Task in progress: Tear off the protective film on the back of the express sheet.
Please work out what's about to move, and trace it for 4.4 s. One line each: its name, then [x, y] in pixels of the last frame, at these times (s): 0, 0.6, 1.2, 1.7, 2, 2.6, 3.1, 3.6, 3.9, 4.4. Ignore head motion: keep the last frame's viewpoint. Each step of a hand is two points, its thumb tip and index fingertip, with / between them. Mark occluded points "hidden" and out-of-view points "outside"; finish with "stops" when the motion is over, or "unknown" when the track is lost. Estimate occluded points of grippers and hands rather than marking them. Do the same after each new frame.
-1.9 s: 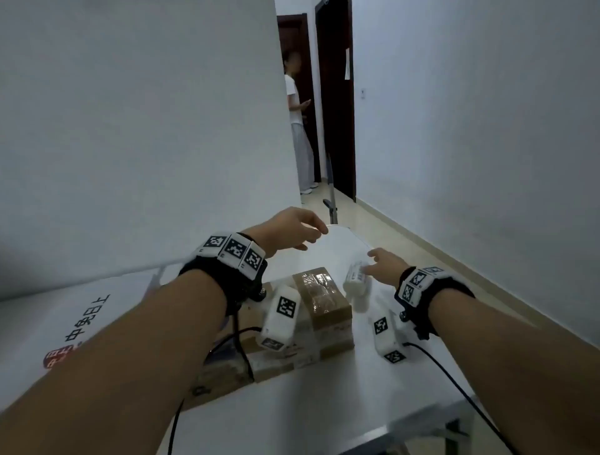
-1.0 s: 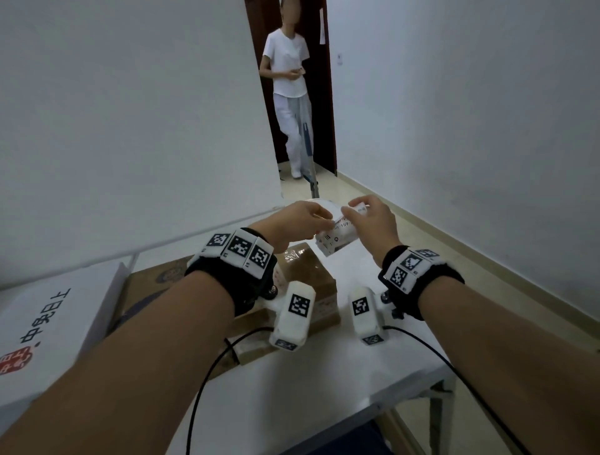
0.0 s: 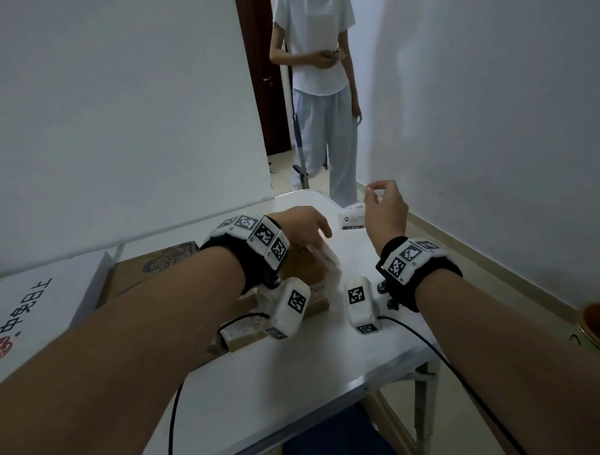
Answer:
white printed express sheet: [354, 216] [263, 204] [95, 215] [111, 225] [115, 233] [126, 236] [136, 238] [164, 221] [164, 218] [173, 229]
translucent backing film: hidden hidden hidden hidden hidden hidden hidden [145, 234] [145, 232] [163, 230]
left hand: [321, 241]/[330, 232] [250, 193]/[256, 200] [104, 230]/[115, 233] [133, 239]/[145, 238] [135, 239]/[143, 241] [132, 239]/[141, 244] [142, 251]/[147, 257] [129, 224]/[136, 231] [145, 222]/[151, 232] [175, 222]/[169, 232]
right hand: [371, 188]/[369, 188] [253, 166]/[258, 158] [106, 222]/[111, 223] [139, 233]/[134, 225] [138, 230]/[131, 224] [129, 238]/[130, 235] [160, 236]/[159, 243] [173, 226]/[168, 234] [172, 226]/[166, 235] [173, 208]/[183, 222]

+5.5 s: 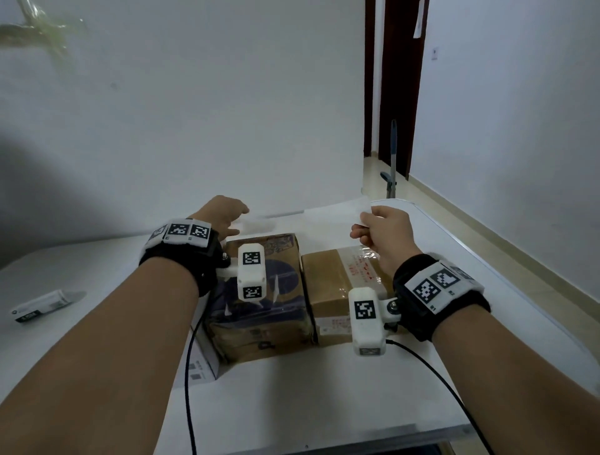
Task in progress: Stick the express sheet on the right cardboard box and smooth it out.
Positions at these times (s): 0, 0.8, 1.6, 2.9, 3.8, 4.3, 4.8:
white printed express sheet: [339, 210] [378, 215] [355, 239] [362, 271] [360, 279] [361, 280] [365, 280]
left hand: [247, 211]/[243, 208] [358, 221]/[360, 219] [343, 226]/[342, 220] [331, 265]/[325, 247] [330, 270]/[328, 259] [331, 270]/[333, 263] [332, 272]/[352, 267]
right hand: [364, 216]/[358, 212] [390, 196]/[382, 203] [376, 215]/[380, 217] [399, 251]/[395, 249] [399, 263]/[390, 260] [397, 262]/[389, 264] [395, 262]/[391, 258]

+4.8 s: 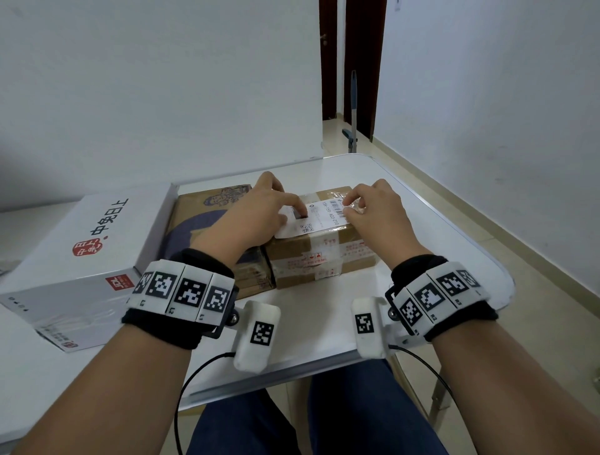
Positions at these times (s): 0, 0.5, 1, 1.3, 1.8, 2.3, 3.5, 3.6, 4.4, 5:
white printed express sheet: [315, 218] [313, 217] [307, 222] [305, 227] [314, 227] [324, 224] [320, 225] [322, 225] [311, 223] [330, 211]
left hand: [286, 216]/[306, 210] [278, 220]/[299, 214] [317, 244]/[298, 200] [315, 252]/[282, 208] [315, 255]/[283, 217] [312, 256]/[285, 211] [311, 255]/[288, 214] [313, 255]/[288, 213] [303, 261]/[275, 226] [296, 261]/[273, 220]
right hand: [347, 204]/[343, 201] [354, 197]/[342, 202] [308, 190]/[309, 180] [310, 202]/[315, 184] [332, 201]/[339, 182] [358, 190]/[368, 171] [352, 201]/[360, 183] [358, 200]/[365, 181] [314, 204]/[321, 185] [288, 226]/[298, 200]

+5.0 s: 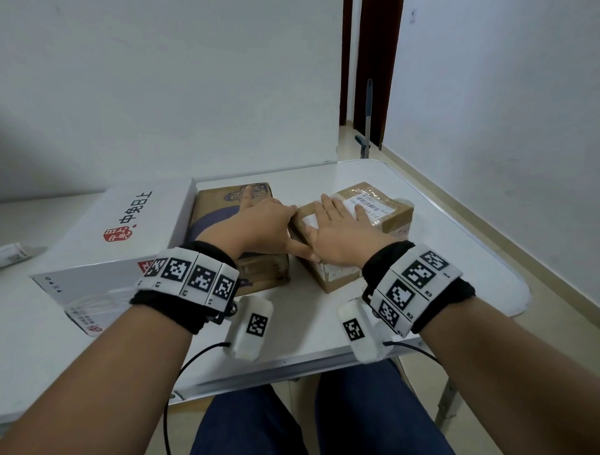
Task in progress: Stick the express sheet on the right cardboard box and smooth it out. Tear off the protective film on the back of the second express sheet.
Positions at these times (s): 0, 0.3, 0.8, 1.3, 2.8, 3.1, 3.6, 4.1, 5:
white printed express sheet: [354, 210] [334, 224] hidden hidden [364, 209] stops
white printed express sheet: hidden hidden hidden hidden hidden hidden [410, 201] [422, 194] [440, 155]
curled roll of express sheets: [403, 207] [403, 207] [403, 207] [403, 207] [403, 207] [411, 209] [412, 202] [421, 198] [411, 212]
small taped brown cardboard box: [353, 236] [346, 235] [327, 231] [330, 234] [390, 208] stops
left hand: [317, 258]/[293, 218] [322, 254]/[297, 218] [318, 249]/[298, 222] [316, 246]/[300, 221] [313, 170]/[322, 170] [338, 156]/[347, 160] [405, 188]/[412, 174] [407, 196]/[410, 199] [398, 177]/[405, 186]
right hand: [309, 224]/[319, 200] [330, 203]/[335, 194] [317, 206]/[327, 187] [308, 215]/[316, 193] [413, 188]/[418, 197] [401, 192]/[420, 198] [415, 187]/[432, 202] [428, 183]/[441, 196] [455, 154]/[446, 169]

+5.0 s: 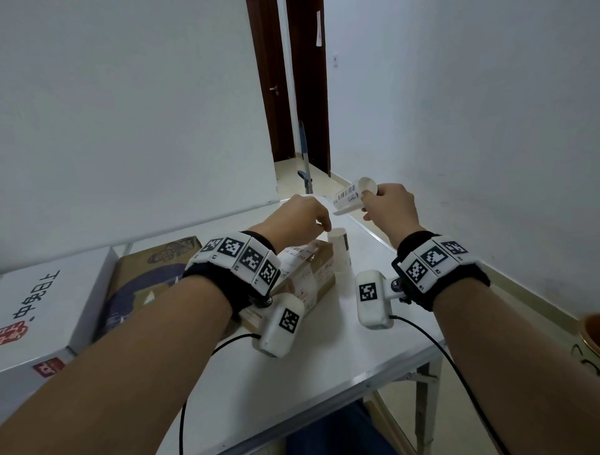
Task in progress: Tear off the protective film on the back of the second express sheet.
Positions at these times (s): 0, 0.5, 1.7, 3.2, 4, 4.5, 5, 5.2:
white printed express sheet: [354, 194] [281, 188] [140, 246] [139, 248] [142, 268] [137, 272] [136, 277] [135, 276]
left hand: [321, 219]/[330, 226] [276, 210]/[285, 186] [107, 266]/[96, 272] [104, 241]/[112, 248] [130, 251]/[142, 249] [126, 251]/[137, 252] [131, 252]/[139, 253] [131, 250]/[138, 251]
right hand: [365, 193]/[364, 205] [288, 189]/[282, 200] [170, 211]/[166, 207] [134, 231]/[124, 216] [138, 242]/[132, 241] [132, 245]/[130, 242] [140, 246]/[134, 250] [138, 244]/[133, 246]

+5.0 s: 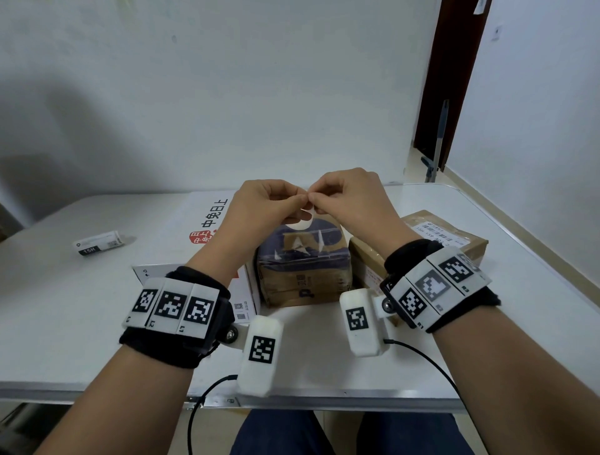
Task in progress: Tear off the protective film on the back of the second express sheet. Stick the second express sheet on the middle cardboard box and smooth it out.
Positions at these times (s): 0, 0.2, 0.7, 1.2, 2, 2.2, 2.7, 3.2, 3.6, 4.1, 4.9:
white printed express sheet: [302, 220] [301, 219] [304, 216] [297, 217] [315, 196] [319, 193] [331, 192] [333, 188] [341, 174] [353, 165] [345, 172]
translucent backing film: hidden hidden hidden hidden [303, 203] [302, 202] [305, 202] [291, 177] [291, 169] [266, 141] hidden
left hand: [306, 196]/[308, 199] [305, 195]/[308, 197] [306, 194]/[307, 197] [305, 195]/[303, 200] [306, 177]/[294, 176] [308, 177]/[308, 182] [315, 179]/[311, 185] [277, 161]/[274, 166] [273, 155]/[272, 156] [283, 158]/[275, 153] [321, 180]/[319, 176]
right hand: [312, 193]/[304, 195] [311, 190]/[305, 192] [309, 190]/[306, 194] [305, 188]/[306, 195] [331, 187]/[324, 192] [332, 186]/[321, 191] [333, 170]/[331, 187] [353, 180]/[349, 178] [362, 177]/[357, 174] [374, 173]/[372, 164] [357, 177]/[360, 168]

